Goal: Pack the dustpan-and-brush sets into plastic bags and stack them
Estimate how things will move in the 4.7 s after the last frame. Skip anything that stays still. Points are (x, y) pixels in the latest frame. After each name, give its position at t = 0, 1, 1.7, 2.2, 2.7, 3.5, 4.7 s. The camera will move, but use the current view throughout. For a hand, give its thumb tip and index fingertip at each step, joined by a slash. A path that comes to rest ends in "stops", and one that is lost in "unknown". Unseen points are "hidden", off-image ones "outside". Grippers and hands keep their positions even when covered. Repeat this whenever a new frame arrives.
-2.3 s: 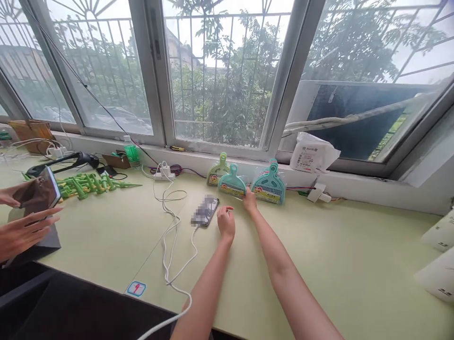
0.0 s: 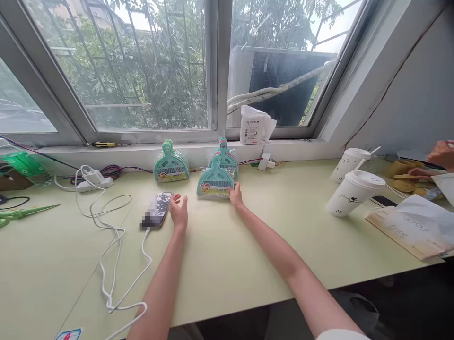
teal dustpan: (215, 180) (224, 200) (236, 192) (216, 202) (222, 209) (225, 215) (242, 224)
teal hand brush: (215, 178) (222, 198) (234, 190) (215, 201) (220, 207) (232, 208) (244, 218)
clear plastic bag: (215, 182) (225, 203) (162, 202) stops
yellow printed label card: (214, 191) (232, 209) (247, 200) (239, 211) (285, 212) stops
left hand: (186, 197)/(182, 194) (212, 204)/(213, 197) (153, 203)/(133, 206) (209, 202)/(208, 199) (210, 202)/(212, 203) (227, 208)/(228, 198) (230, 223)/(225, 227)
right hand: (230, 187)/(232, 186) (236, 206)/(240, 203) (249, 200)/(251, 197) (239, 206)/(240, 210) (270, 192)/(258, 197) (240, 202)/(239, 205) (244, 210)/(245, 209)

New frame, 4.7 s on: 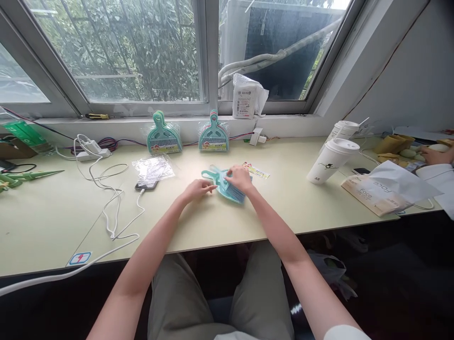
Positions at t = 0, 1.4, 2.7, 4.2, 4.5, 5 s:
teal dustpan: (226, 188) (218, 178) (209, 173) (211, 170) (221, 170) (212, 173)
teal hand brush: (228, 184) (218, 177) (208, 172) (209, 170) (219, 171) (209, 172)
clear plastic bag: (153, 169) (153, 169) (153, 169) (173, 174) (180, 171) (178, 167)
yellow printed label card: (258, 173) (258, 173) (222, 172) (219, 172) (229, 170) (219, 173)
left hand: (212, 184)/(209, 188) (213, 178)/(208, 168) (208, 174)/(208, 169) (190, 179)/(196, 184) (191, 178)/(193, 175) (185, 176)/(188, 164)
right hand: (227, 175)/(228, 175) (235, 164)/(232, 162) (210, 175)/(211, 162) (220, 172)/(222, 168) (229, 172)/(231, 167) (219, 175)/(221, 170)

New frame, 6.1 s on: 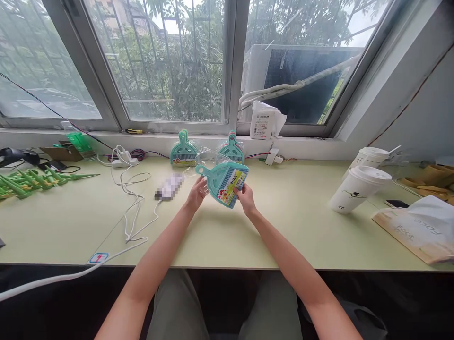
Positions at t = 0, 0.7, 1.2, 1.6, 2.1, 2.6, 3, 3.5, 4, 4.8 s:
teal dustpan: (224, 182) (227, 178) (231, 177) (234, 180) (235, 178) (236, 181) (228, 176) (230, 175) (217, 175) (225, 182)
teal hand brush: (222, 180) (225, 177) (229, 175) (232, 177) (234, 174) (235, 178) (226, 174) (228, 173) (216, 173) (225, 180)
clear plastic bag: (209, 163) (214, 164) (218, 163) (224, 170) (228, 169) (230, 173) (222, 171) (230, 174) (217, 179) (225, 184)
yellow printed label card: (231, 187) (235, 184) (237, 183) (237, 187) (238, 184) (238, 186) (230, 181) (232, 181) (219, 178) (228, 186)
left hand: (207, 180)/(207, 173) (218, 183)/(218, 176) (222, 184)/(215, 174) (222, 185)/(227, 187) (233, 191)/(228, 182) (233, 194)/(229, 184) (227, 191)/(223, 182) (223, 187)/(225, 181) (212, 185)/(215, 181) (219, 193)/(221, 190)
right hand: (232, 186)/(235, 184) (236, 185)/(237, 182) (237, 184)/(243, 178) (234, 185)/(239, 183) (237, 186)/(243, 183) (248, 181)/(250, 181) (235, 183)/(236, 181) (234, 184)/(236, 181) (241, 188)/(238, 176) (243, 183)/(240, 183)

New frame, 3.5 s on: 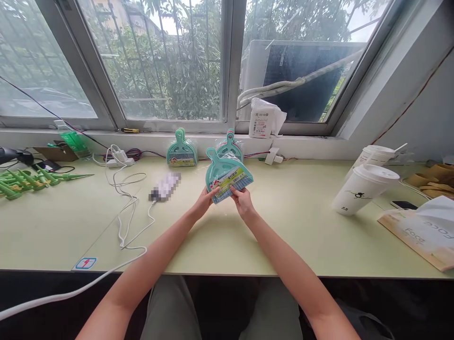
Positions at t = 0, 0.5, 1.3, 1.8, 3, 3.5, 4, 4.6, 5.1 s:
teal dustpan: (226, 176) (214, 176) (222, 183) (222, 184) (221, 177) (187, 160) (179, 154) stops
teal hand brush: (224, 173) (212, 174) (221, 181) (222, 181) (222, 174) (188, 158) (179, 153) stops
clear plastic bag: (226, 175) (214, 180) (222, 185) (222, 186) (221, 179) (188, 162) (179, 156) stops
yellow printed label card: (228, 182) (216, 179) (224, 187) (224, 188) (220, 186) (188, 166) (179, 163) stops
teal dustpan: (230, 148) (230, 148) (230, 148) (230, 148) (230, 148) (230, 148) (230, 148) (228, 154) (225, 158)
teal hand brush: (230, 147) (230, 147) (230, 147) (230, 147) (230, 147) (230, 147) (230, 147) (228, 153) (225, 156)
clear plastic bag: (230, 149) (230, 149) (230, 149) (230, 149) (230, 149) (230, 149) (230, 149) (227, 156) (224, 159)
left hand: (219, 188)/(222, 181) (208, 186)/(212, 182) (215, 195)/(218, 191) (217, 200)/(219, 191) (205, 185)/(204, 183) (183, 182)/(183, 175) (185, 184)/(189, 180) (187, 183)/(192, 181) (192, 176)/(193, 175)
right hand: (231, 185)/(234, 182) (239, 189)/(235, 177) (240, 184)/(238, 184) (239, 185)/(239, 182) (231, 190)/(237, 181) (200, 167)/(203, 161) (191, 163)/(194, 157) (236, 157)/(242, 157) (235, 162)/(236, 164)

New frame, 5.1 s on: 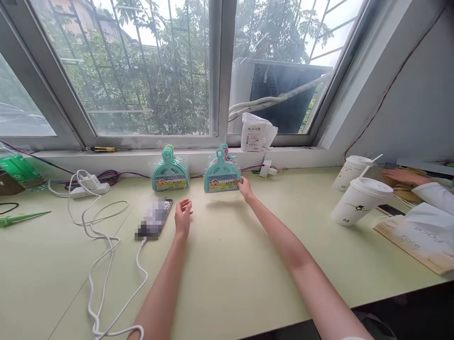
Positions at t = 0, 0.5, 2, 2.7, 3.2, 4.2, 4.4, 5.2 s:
teal dustpan: (222, 176) (219, 211) (226, 226) (224, 213) (224, 218) (234, 226) (231, 228) (213, 218)
teal hand brush: (222, 174) (218, 207) (223, 227) (221, 214) (223, 216) (238, 220) (240, 224) (266, 219)
clear plastic bag: (222, 178) (221, 218) (223, 229) (163, 217) stops
yellow printed label card: (223, 185) (223, 222) (242, 230) (248, 217) (318, 217) (327, 219) stops
left hand: (190, 203)/(190, 200) (213, 213)/(213, 208) (197, 210)/(196, 211) (216, 213)/(213, 210) (212, 211)/(212, 212) (231, 230)/(234, 212) (230, 222)/(232, 209) (199, 215)/(199, 209)
right hand: (234, 180)/(235, 181) (238, 214)/(237, 209) (244, 222)/(242, 213) (250, 211)/(248, 214) (313, 204)/(300, 203) (240, 216)/(243, 213) (243, 214)/(249, 214) (263, 207)/(265, 209)

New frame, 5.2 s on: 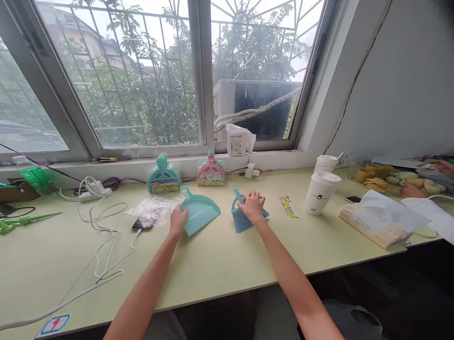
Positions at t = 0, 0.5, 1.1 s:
teal dustpan: (199, 212) (207, 217) (230, 224)
teal hand brush: (243, 212) (245, 214) (231, 220)
left hand: (185, 209)/(186, 205) (194, 213)/(193, 219) (206, 220)/(213, 218)
right hand: (239, 201)/(242, 203) (240, 206)/(242, 207) (220, 219)/(221, 217)

